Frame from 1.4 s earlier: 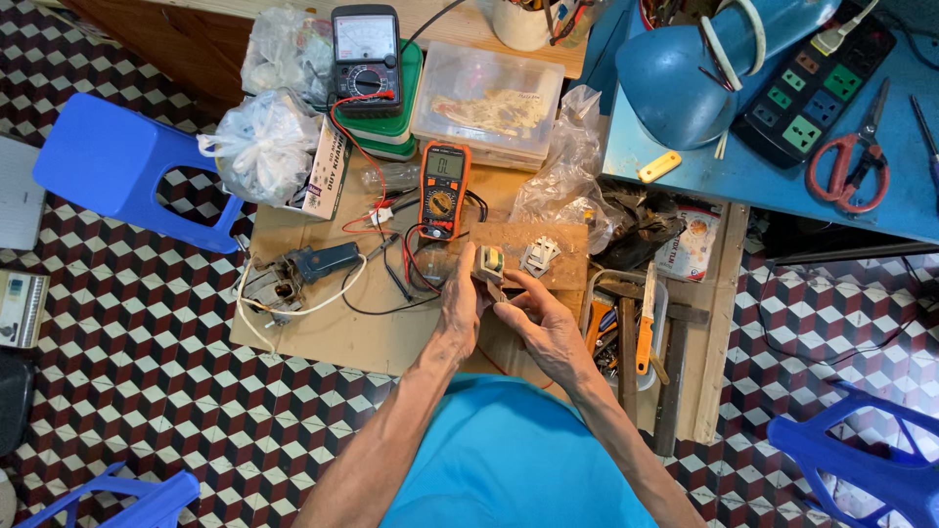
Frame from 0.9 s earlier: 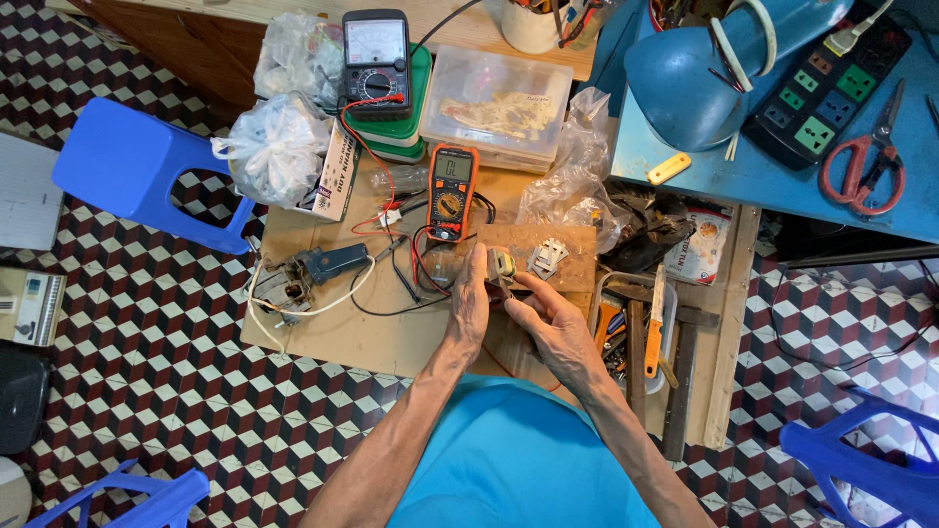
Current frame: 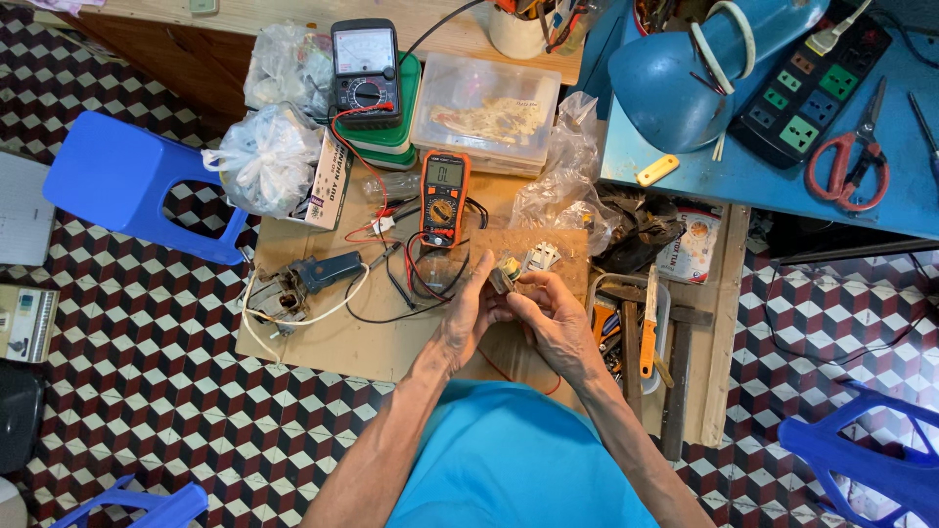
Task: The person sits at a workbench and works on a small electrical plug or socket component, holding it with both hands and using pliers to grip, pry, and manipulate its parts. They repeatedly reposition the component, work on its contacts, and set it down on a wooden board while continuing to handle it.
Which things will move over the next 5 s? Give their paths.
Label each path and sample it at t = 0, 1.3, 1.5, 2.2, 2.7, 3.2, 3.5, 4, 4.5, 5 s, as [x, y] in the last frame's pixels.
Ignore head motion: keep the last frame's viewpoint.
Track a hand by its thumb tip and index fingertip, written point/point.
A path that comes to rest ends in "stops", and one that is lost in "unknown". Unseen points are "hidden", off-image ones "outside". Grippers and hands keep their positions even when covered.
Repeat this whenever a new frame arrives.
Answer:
small transformer with yellow winding: [505, 274] [506, 281] [507, 277] [527, 283] [496, 271] [505, 272] stops
green-handled knife: [525, 326] hidden hidden [544, 339] [561, 320] [634, 312] [692, 321] stops
left hand: [482, 258]/[511, 272] [485, 261]/[507, 274] [484, 252]/[499, 255] [521, 274]/[521, 274] [509, 275]/[497, 257] [523, 292]/[509, 258] [515, 294]/[510, 267] [517, 289]/[517, 275] [522, 287]/[522, 274] [525, 266]/[532, 257]
right hand: [516, 299]/[518, 281] [516, 302]/[521, 276] [517, 297]/[522, 261] [550, 306]/[541, 288] [570, 279]/[555, 268] [617, 323]/[646, 304] [536, 285]/[557, 260] [530, 285]/[543, 279] [532, 285]/[540, 279] [556, 283]/[559, 270]

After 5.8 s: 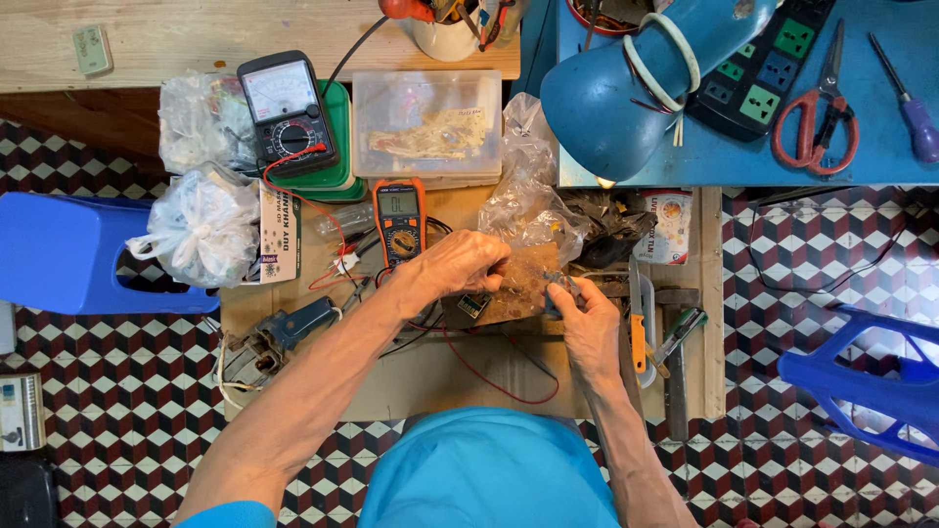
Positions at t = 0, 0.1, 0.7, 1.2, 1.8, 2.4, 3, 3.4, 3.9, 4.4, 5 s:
bunch of thin metal laminations: [558, 289] [555, 294] [538, 301] [607, 275] [595, 271] [538, 254] [518, 252] [504, 250] hidden hidden hidden
clear plastic bag: [531, 221] [531, 221] [544, 227] [533, 226] [515, 227] [543, 233] [557, 274] [489, 238] [643, 261] [606, 308] [558, 306]
left hand: [492, 277]/[492, 266] [491, 273]/[494, 261] [540, 234]/[527, 204] [518, 193]/[498, 175] [466, 211]/[478, 183] [470, 231]/[479, 208] [461, 252]/[465, 228] [383, 192]/[392, 167] [605, 162]/[600, 167] [528, 303]/[536, 225] [491, 274]/[468, 246]
right hand: [552, 286]/[548, 283] [549, 294]/[547, 286] [534, 304]/[538, 298] [594, 280]/[588, 277] [586, 278]/[582, 271] [536, 267]/[540, 256] [592, 297]/[618, 230] [536, 252]/[560, 191] [659, 296]/[719, 241] [550, 306]/[550, 292] [502, 301]/[493, 279]

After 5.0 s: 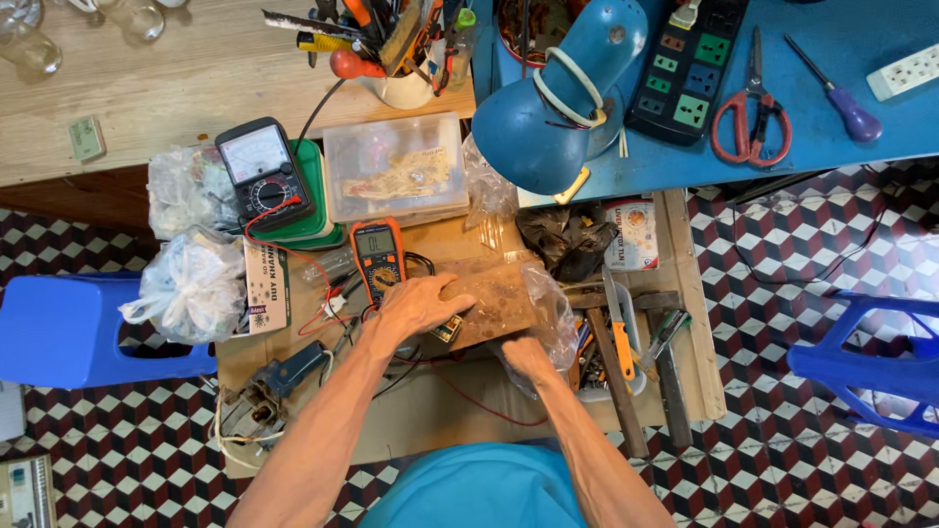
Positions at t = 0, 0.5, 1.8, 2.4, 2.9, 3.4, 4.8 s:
small transformer with yellow winding: [448, 327] [448, 327] [420, 327] [419, 326] [452, 305] [444, 304] [444, 309]
green-handled knife: [665, 336] [665, 336] [665, 336] [632, 389] [605, 433] [564, 378] [489, 388]
clear plastic bag: [541, 323] [517, 297] stops
brown wooden block: [484, 305] [454, 303] [447, 298] stops
left hand: [475, 299]/[453, 276] [415, 269]/[410, 256] [432, 341]/[411, 304] [432, 341]/[419, 305] [467, 318]/[459, 290] [449, 307]/[454, 293] [446, 306]/[458, 296]
right hand: [490, 324]/[480, 305] [515, 311]/[528, 280] [641, 325]/[641, 318] [665, 338]/[666, 324] [612, 363]/[579, 379] [554, 334]/[554, 328] [493, 344]/[479, 310]

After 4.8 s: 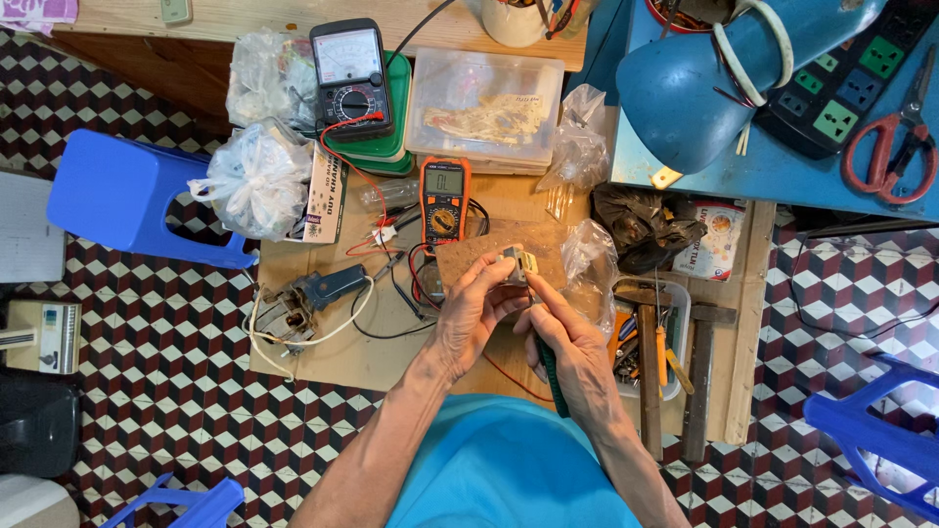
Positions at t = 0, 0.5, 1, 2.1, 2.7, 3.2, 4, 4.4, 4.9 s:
green-handled knife: [547, 356] [551, 359] [552, 361] [550, 359] [533, 351] [526, 327] [584, 344] [560, 349] [559, 354]
left hand: [501, 264]/[513, 257] [509, 264]/[517, 260] [511, 265]/[518, 260] [510, 264]/[517, 260] [498, 263]/[503, 262] [503, 264]/[504, 264] [501, 268]/[509, 259] [530, 292]/[517, 255] [528, 293]/[517, 255]
right hand: [541, 314]/[532, 276] [551, 313]/[540, 278] [550, 313]/[540, 280] [548, 313]/[537, 281] [528, 307]/[520, 279] [525, 308]/[524, 278] [592, 294]/[582, 262] [558, 298]/[545, 268] [554, 306]/[540, 277]

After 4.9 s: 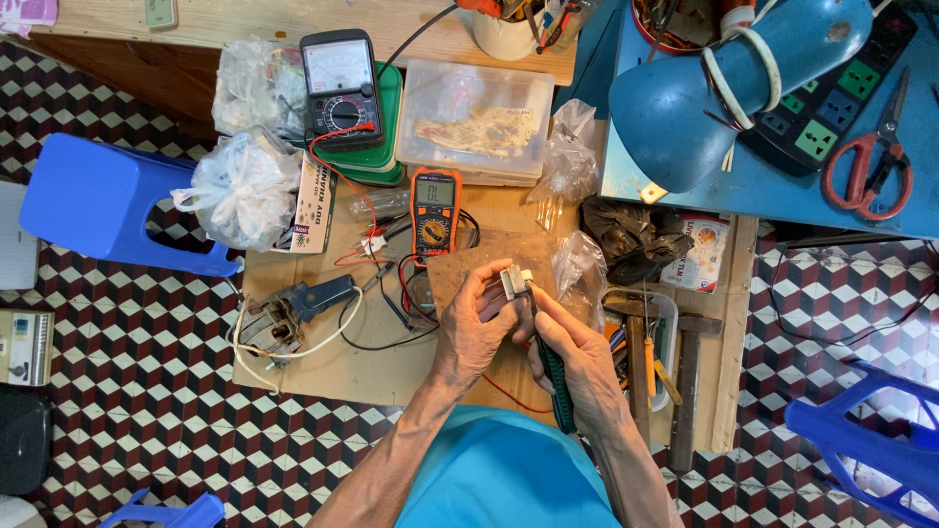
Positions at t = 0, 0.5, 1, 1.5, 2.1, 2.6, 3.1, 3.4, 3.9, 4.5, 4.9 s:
small transformer with yellow winding: [515, 282] [517, 282] [521, 292] [471, 277] [506, 294] [514, 295] [512, 298] [511, 299] stops
green-handled knife: [550, 367] [551, 365] [552, 368] [604, 359] [609, 352] [543, 363] [536, 362] [534, 362] [527, 353] [528, 358] [525, 363]
left hand: [519, 305]/[508, 266] [520, 306]/[511, 266] [521, 316]/[516, 284] [479, 290]/[463, 267] [497, 308]/[499, 279] [498, 302]/[509, 273] [495, 302]/[506, 282] [495, 302]/[508, 282] [491, 301]/[498, 277] [487, 287]/[506, 294] [484, 288]/[502, 293]
right hand: [545, 318]/[531, 288] [547, 320]/[536, 289] [544, 322]/[535, 295] [617, 313]/[600, 286] [613, 304]/[598, 290] [542, 350]/[550, 300] [530, 350]/[532, 305] [527, 350]/[527, 305] [521, 346]/[520, 310] [518, 340]/[526, 293] [511, 339]/[515, 291]

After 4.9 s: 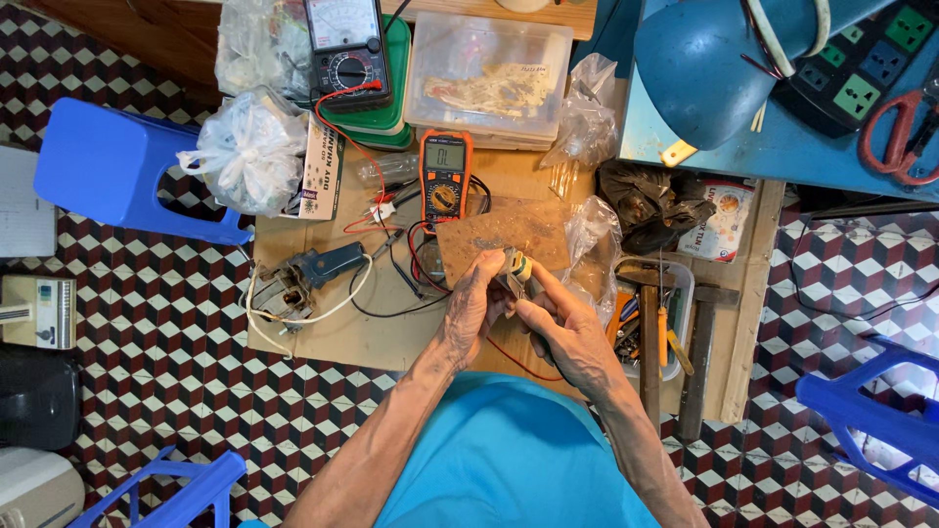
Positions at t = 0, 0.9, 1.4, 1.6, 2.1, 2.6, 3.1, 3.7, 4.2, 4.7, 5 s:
green-handled knife: [536, 331] [527, 335] [528, 339] [532, 329] [538, 333] [537, 336] [541, 335] [535, 338] [528, 315] [568, 345] [607, 360]
left hand: [495, 255]/[513, 261] [479, 243]/[510, 263] [476, 247]/[488, 248] [495, 268]/[503, 244] [498, 272]/[502, 246] [503, 269]/[504, 245] [505, 268]/[507, 244] [496, 261]/[507, 249] [495, 257]/[502, 249] [502, 256]/[511, 250] [492, 257]/[505, 245]
right hand: [522, 307]/[527, 260] [513, 304]/[527, 259] [512, 301]/[516, 266] [518, 284]/[513, 257] [524, 283]/[512, 263] [526, 289]/[521, 257] [529, 296]/[528, 258] [524, 299]/[529, 260] [521, 300]/[522, 264] [566, 308]/[556, 278] [619, 318]/[604, 293]

